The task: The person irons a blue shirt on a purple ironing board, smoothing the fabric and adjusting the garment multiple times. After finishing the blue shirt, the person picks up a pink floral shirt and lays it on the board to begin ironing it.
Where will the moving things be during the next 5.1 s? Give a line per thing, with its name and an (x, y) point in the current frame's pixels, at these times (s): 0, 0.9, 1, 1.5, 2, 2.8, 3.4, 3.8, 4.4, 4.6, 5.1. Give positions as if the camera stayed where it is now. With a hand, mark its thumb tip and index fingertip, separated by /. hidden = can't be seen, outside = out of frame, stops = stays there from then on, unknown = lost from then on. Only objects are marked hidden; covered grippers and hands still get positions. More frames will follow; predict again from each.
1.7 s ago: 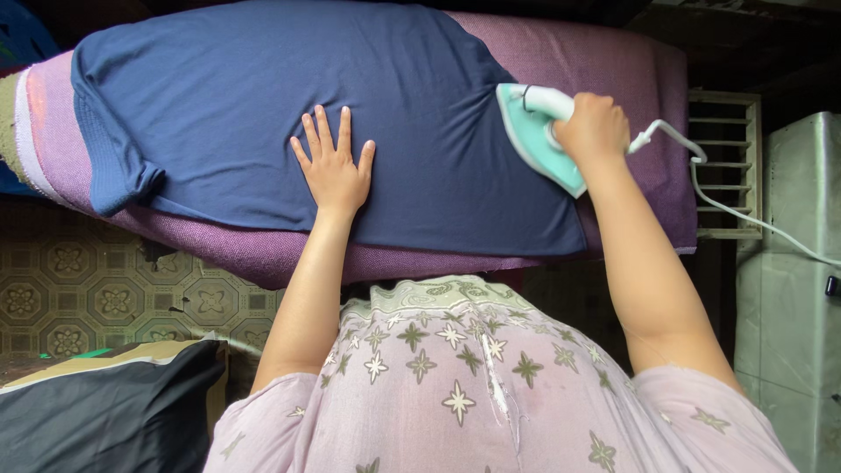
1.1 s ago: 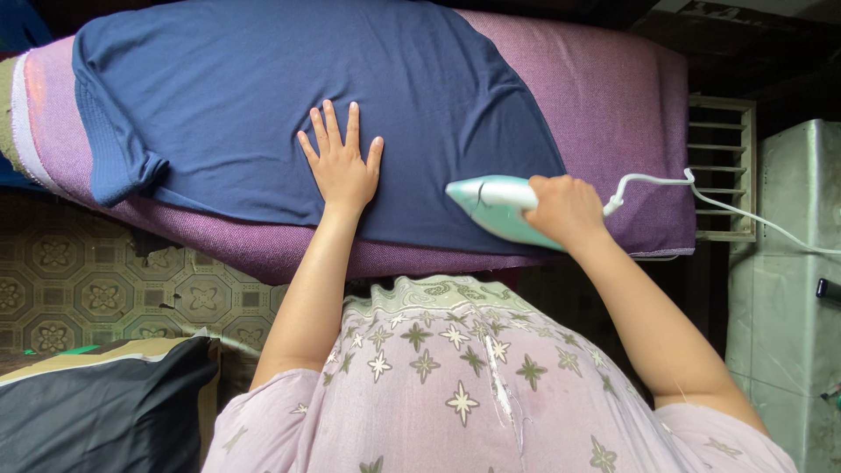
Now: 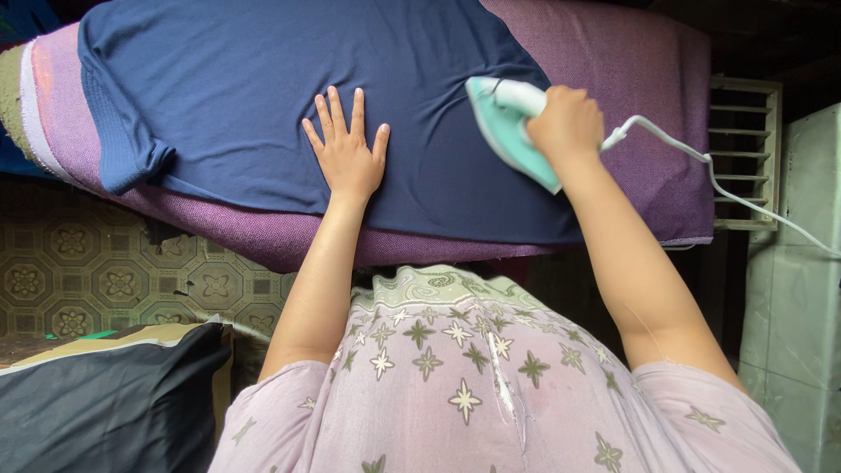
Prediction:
teal and white iron: (520, 127) (588, 182) (592, 172) (456, 178) (516, 102) (506, 68) (411, 145) (429, 123) (438, 83) (443, 81) (383, 168)
navy blue shirt: (328, 116) (328, 116) (328, 116) (328, 116) (328, 116) (328, 116) (331, 132) (335, 132) (335, 123) (332, 123) (344, 118)
left hand: (384, 126)/(356, 90) (385, 129)/(354, 94) (383, 135)/(350, 99) (328, 149)/(284, 122) (312, 159)/(263, 133) (282, 174)/(237, 152) (261, 197)/(191, 195) (230, 206)/(185, 198) (233, 211)/(185, 189) (237, 209)/(184, 184) (250, 187)/(200, 157)
right hand: (537, 116)/(549, 102) (605, 179)/(621, 173) (605, 172)/(619, 168) (469, 172)/(482, 160) (530, 100)/(538, 86) (517, 59)/(532, 40) (428, 130)/(435, 119) (440, 116)/(443, 100) (452, 68)/(458, 51) (453, 63)/(458, 48) (397, 155)/(399, 151)

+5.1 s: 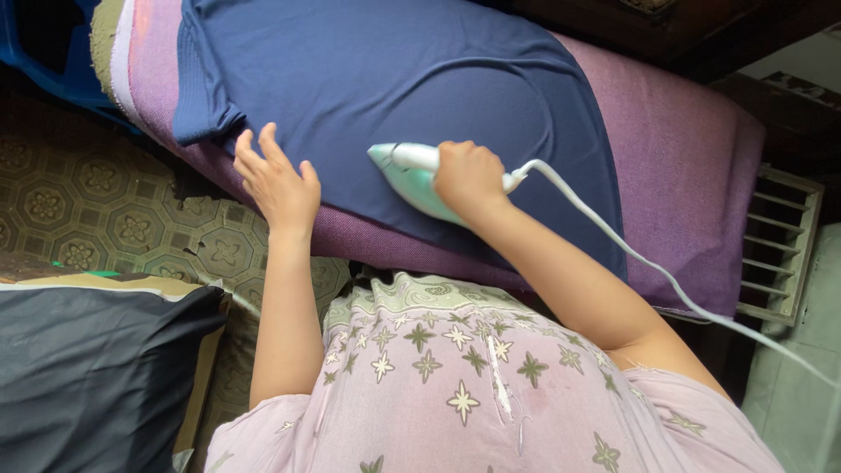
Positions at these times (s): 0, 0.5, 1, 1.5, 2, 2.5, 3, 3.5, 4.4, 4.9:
teal and white iron: (431, 176) (656, 148) (677, 161) (677, 161) (677, 161) (677, 161) (677, 161) (677, 161) (606, 149) (530, 114)
navy blue shirt: (401, 116) (401, 116) (407, 136) (411, 133) (412, 123) (427, 147) (436, 167) (429, 165) (422, 161) (422, 161)
left hand: (303, 165)/(267, 127) (416, 197)/(402, 166) (418, 220)/(411, 211) (445, 208)/(418, 202) (253, 158)/(259, 143) (235, 196)/(244, 189) (318, 266)/(306, 271) (358, 237)/(344, 238) (437, 196)/(403, 160) (393, 146)/(352, 113)
right hand: (448, 167)/(450, 164) (675, 144)/(687, 140) (557, 230)/(570, 214) (578, 240)/(586, 236) (656, 251)/(655, 257) (714, 298)/(711, 304) (666, 313)/(663, 304) (646, 218)/(669, 202) (603, 151)/(628, 144) (550, 105)/(557, 92)

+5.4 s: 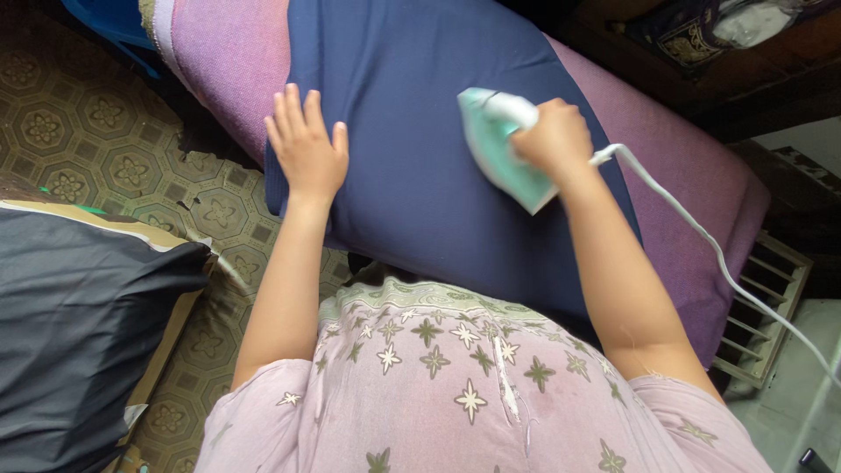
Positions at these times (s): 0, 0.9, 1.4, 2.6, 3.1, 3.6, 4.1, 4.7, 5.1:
teal and white iron: (509, 143) (477, 96) (435, 87) (418, 36) (334, 103) (316, 145) (447, 98) (402, 214) (559, 148)
navy blue shirt: (440, 158) (435, 143) (432, 141) (408, 136) (425, 138) (426, 142) (424, 150) (437, 145) (429, 144)
left hand: (340, 125)/(310, 92) (271, 125)/(256, 92) (228, 128)/(210, 106) (188, 136)/(170, 130) (173, 134)/(169, 132) (160, 130)/(159, 129) (206, 168)/(158, 127) (254, 150)/(204, 106) (340, 150)/(301, 102)
right hand: (523, 139)/(532, 128) (495, 94)/(503, 80) (459, 83)/(469, 69) (435, 23)/(444, 12) (365, 92)/(369, 83) (345, 140)/(350, 127) (471, 91)/(479, 76) (418, 212)/(420, 204) (573, 141)/(582, 128)

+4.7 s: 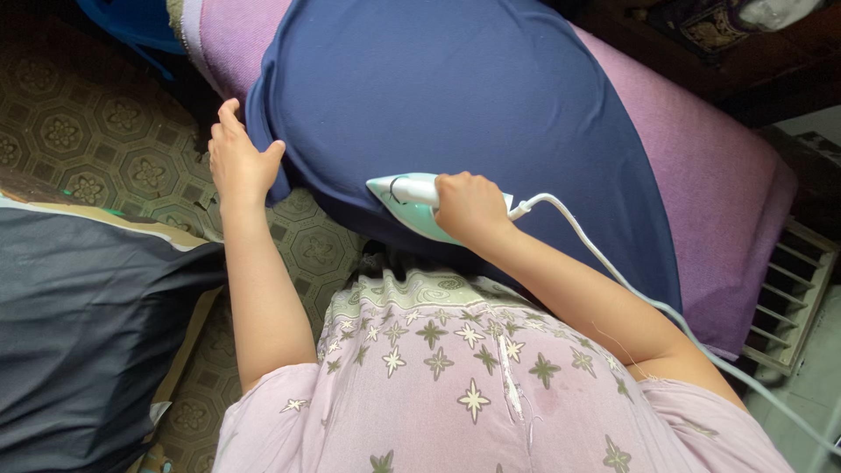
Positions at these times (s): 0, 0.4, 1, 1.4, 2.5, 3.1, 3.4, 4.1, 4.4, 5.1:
teal and white iron: (431, 205) (585, 135) (712, 167) (735, 169) (735, 169) (735, 169) (735, 169) (651, 176) (531, 205) (452, 192)
navy blue shirt: (453, 138) (446, 137) (446, 137) (446, 137) (451, 132) (449, 163) (468, 183) (482, 179) (482, 179) (453, 146)
left hand: (281, 146)/(233, 103) (365, 143)/(327, 97) (414, 148)/(383, 102) (398, 149)/(366, 104) (278, 65)/(263, 82) (295, 203)/(277, 196) (322, 187)/(302, 174) (385, 180)/(345, 133) (383, 178)/(343, 129) (315, 147)/(309, 147)
right hand: (445, 203)/(446, 195) (597, 128)/(606, 114) (724, 164)/(742, 156) (648, 136)/(682, 104) (621, 104)/(631, 105) (618, 238)/(628, 227) (691, 164)/(716, 154) (640, 165)/(666, 162) (526, 205)/(555, 189) (466, 187)/(478, 178)

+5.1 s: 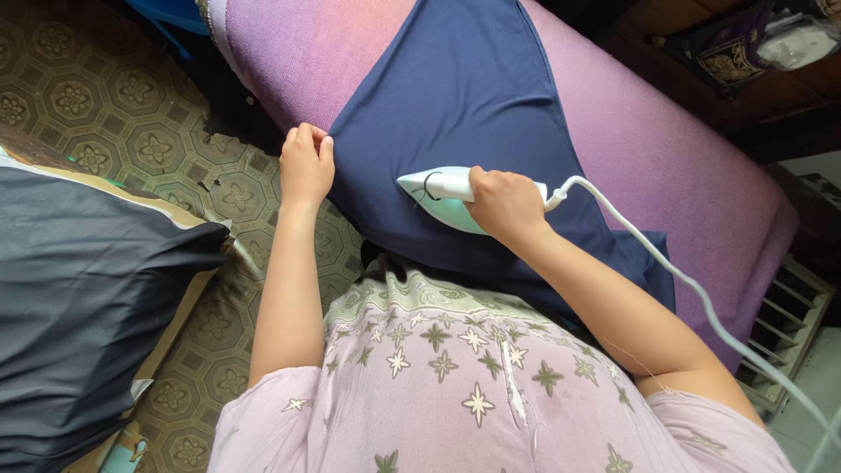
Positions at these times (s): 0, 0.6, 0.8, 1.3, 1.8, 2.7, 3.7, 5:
teal and white iron: (460, 197) (529, 102) (428, 176) (539, 66) (446, 134) (488, 52) (492, 11) (427, 210)
navy blue shirt: (467, 151) (451, 157) (459, 133) (437, 139) (457, 126) (449, 130) (429, 117) (449, 160)
left hand: (328, 138)/(322, 138) (337, 138)/(333, 147) (341, 131)/(338, 146) (342, 131)/(334, 140) (444, 11)/outside outside (338, 128)/(326, 132) (323, 167)/(322, 180)
right hand: (474, 193)/(487, 186) (550, 91)/(560, 78) (449, 173)/(461, 164) (565, 52)/(579, 46) (475, 133)/(485, 131) (516, 53)/(525, 47) outside (443, 213)/(452, 209)

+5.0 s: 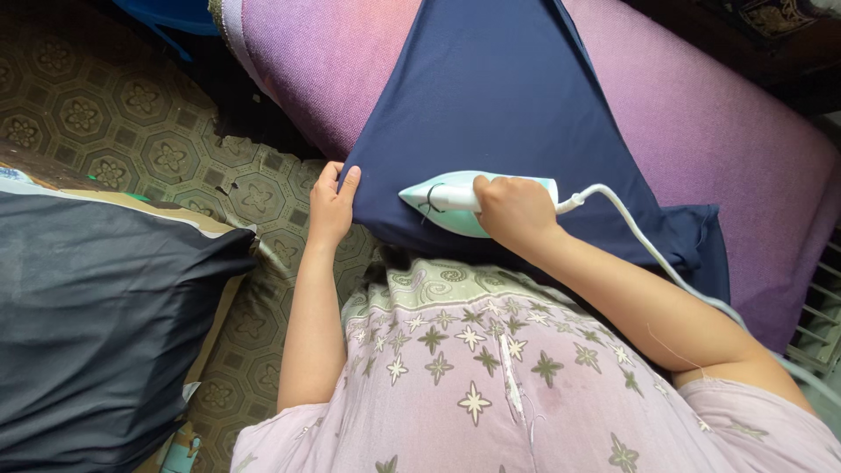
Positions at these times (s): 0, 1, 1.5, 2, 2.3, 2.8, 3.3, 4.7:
teal and white iron: (468, 202) (524, 180) (456, 158) (463, 93) (476, 94) (507, 162) (662, 148) (803, 285)
navy blue shirt: (493, 151) (491, 150) (489, 160) (475, 161) (473, 165) (495, 142) (533, 165) (681, 213)
left hand: (356, 168)/(355, 180) (347, 162)/(343, 176) (344, 165)/(341, 179) (342, 165)/(339, 181) (343, 167)/(338, 184) (381, 156)/(367, 156) (459, 152)/(436, 150) (747, 258)/(735, 234)
right hand: (483, 204)/(492, 199) (547, 179)/(559, 170) (480, 142)/(481, 137) (492, 71)/(494, 68) (499, 71)/(500, 66) (530, 150)/(533, 151) (695, 141)/(698, 138) (813, 284)/(827, 287)

